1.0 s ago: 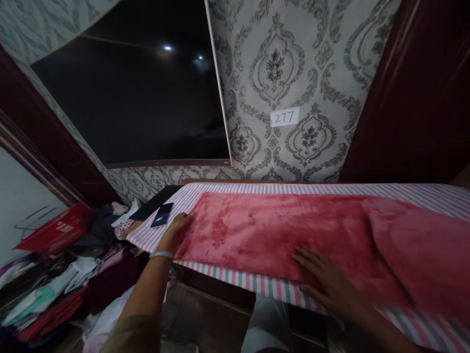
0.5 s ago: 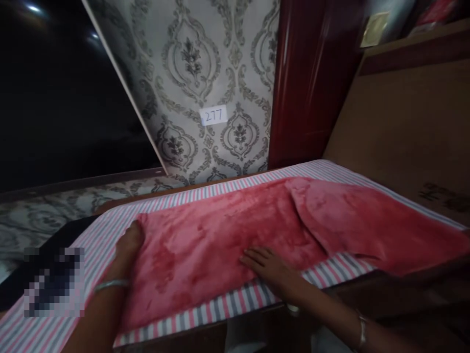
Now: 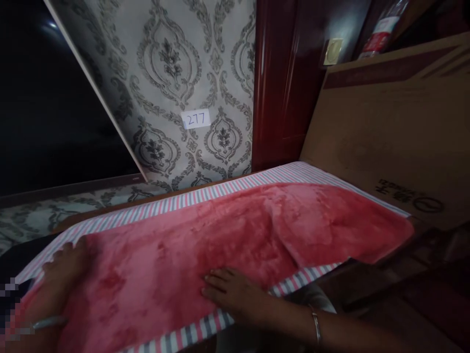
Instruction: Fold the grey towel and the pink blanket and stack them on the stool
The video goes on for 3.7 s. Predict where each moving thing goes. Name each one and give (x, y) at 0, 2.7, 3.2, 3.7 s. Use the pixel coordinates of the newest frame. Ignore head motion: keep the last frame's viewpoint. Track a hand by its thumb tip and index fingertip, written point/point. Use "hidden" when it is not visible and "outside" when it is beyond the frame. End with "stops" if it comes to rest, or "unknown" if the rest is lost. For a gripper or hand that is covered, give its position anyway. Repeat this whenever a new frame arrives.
pink plush blanket: (246, 238) (251, 231) (255, 220) (246, 222)
left hand: (86, 241)/(82, 240) (200, 226)/(199, 215) (199, 228)/(198, 216) (198, 229)/(197, 218)
right hand: (215, 306)/(199, 292) (458, 102)/(449, 108) (437, 82)/(436, 83) (363, 164)/(364, 162)

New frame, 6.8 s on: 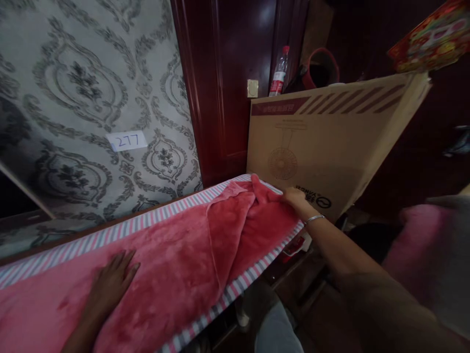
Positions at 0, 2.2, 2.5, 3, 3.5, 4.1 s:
pink plush blanket: (187, 260) (189, 261) (194, 260) stops
right hand: (279, 196)/(281, 193) (263, 230)/(260, 227) (264, 257)/(254, 250) (278, 262)/(271, 264) (231, 248)/(207, 242) (255, 238)/(246, 235)

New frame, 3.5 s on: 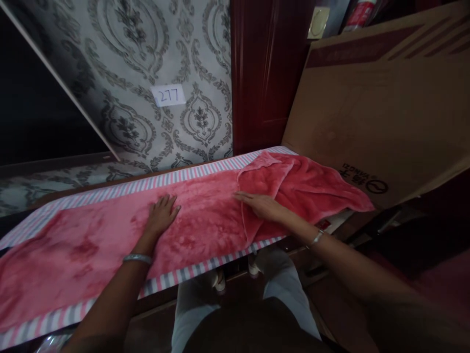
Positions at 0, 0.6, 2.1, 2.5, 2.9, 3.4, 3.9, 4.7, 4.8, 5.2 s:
pink plush blanket: (224, 209) (222, 212) (225, 215) (217, 210) (216, 206) (220, 209) (223, 207) (216, 205) (220, 206) (231, 217)
left hand: (177, 206)/(175, 197) (176, 204)/(170, 196) (204, 220)/(204, 205) (247, 226)/(248, 224) (248, 230)/(251, 223) (249, 235)/(256, 219) (249, 236)/(257, 218) (250, 233)/(256, 217) (250, 232)/(256, 217) (194, 224)/(195, 210)
right hand: (257, 208)/(235, 199) (282, 204)/(273, 200) (299, 230)/(287, 225) (271, 211)/(264, 205) (260, 181)/(254, 179) (237, 170)/(235, 171) (235, 171)/(236, 173) (261, 194)/(256, 187) (262, 205)/(257, 197) (262, 212)/(259, 205)

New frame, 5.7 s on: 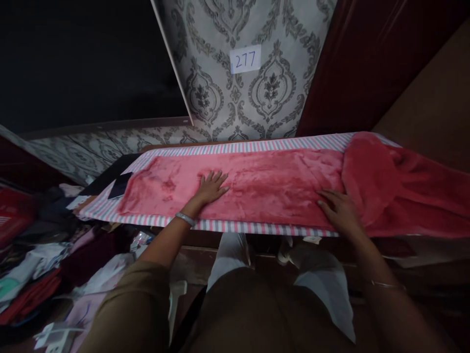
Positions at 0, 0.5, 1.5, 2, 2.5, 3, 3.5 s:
pink plush blanket: (283, 188) (283, 188) (283, 188) (283, 188) (283, 188) (283, 188) (273, 174)
left hand: (229, 187)/(226, 174) (243, 183)/(241, 170) (225, 178)/(219, 169) (210, 175)/(204, 167) (238, 167)/(238, 157) (248, 168)/(248, 161) (248, 167)/(248, 160)
right hand: (318, 199)/(315, 191) (317, 198)/(312, 191) (269, 193)/(267, 180) (269, 193)/(267, 180) (266, 185)/(266, 170) (277, 181)/(272, 169) (424, 191)/(428, 178)

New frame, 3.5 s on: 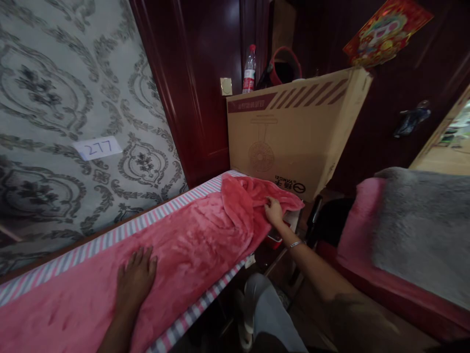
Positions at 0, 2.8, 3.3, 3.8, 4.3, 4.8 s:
pink plush blanket: (180, 250) (195, 237) (194, 238) (194, 237) (192, 238) (186, 248)
right hand: (267, 205)/(264, 197) (269, 189)/(267, 187) (273, 184)/(271, 183) (274, 182)/(272, 181) (271, 197)/(274, 192) (263, 202)/(262, 198)

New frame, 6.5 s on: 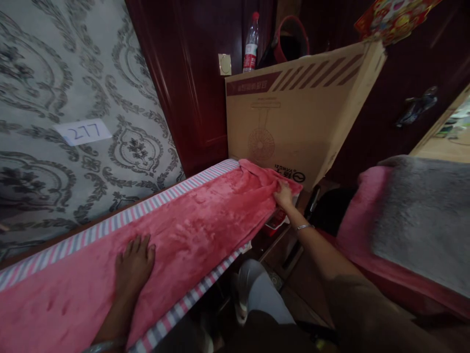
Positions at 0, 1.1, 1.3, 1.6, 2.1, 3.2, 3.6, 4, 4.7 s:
pink plush blanket: (187, 230) (188, 229) (188, 228) (188, 228) (188, 231) (179, 237) (180, 238) (175, 243) (175, 243)
left hand: (150, 246)/(147, 237) (150, 244)/(146, 236) (148, 244)/(146, 235) (149, 245)/(146, 235) (150, 244)/(147, 235) (214, 258)/(218, 253) (217, 257)/(220, 255) (223, 258)/(224, 238) (174, 256)/(170, 239)
right hand: (276, 192)/(278, 178) (281, 189)/(285, 179) (283, 190)/(290, 179) (284, 190)/(288, 179) (288, 193)/(291, 181) (253, 227)/(248, 230) (253, 222)/(249, 225) (235, 234)/(229, 220) (236, 235)/(230, 221)

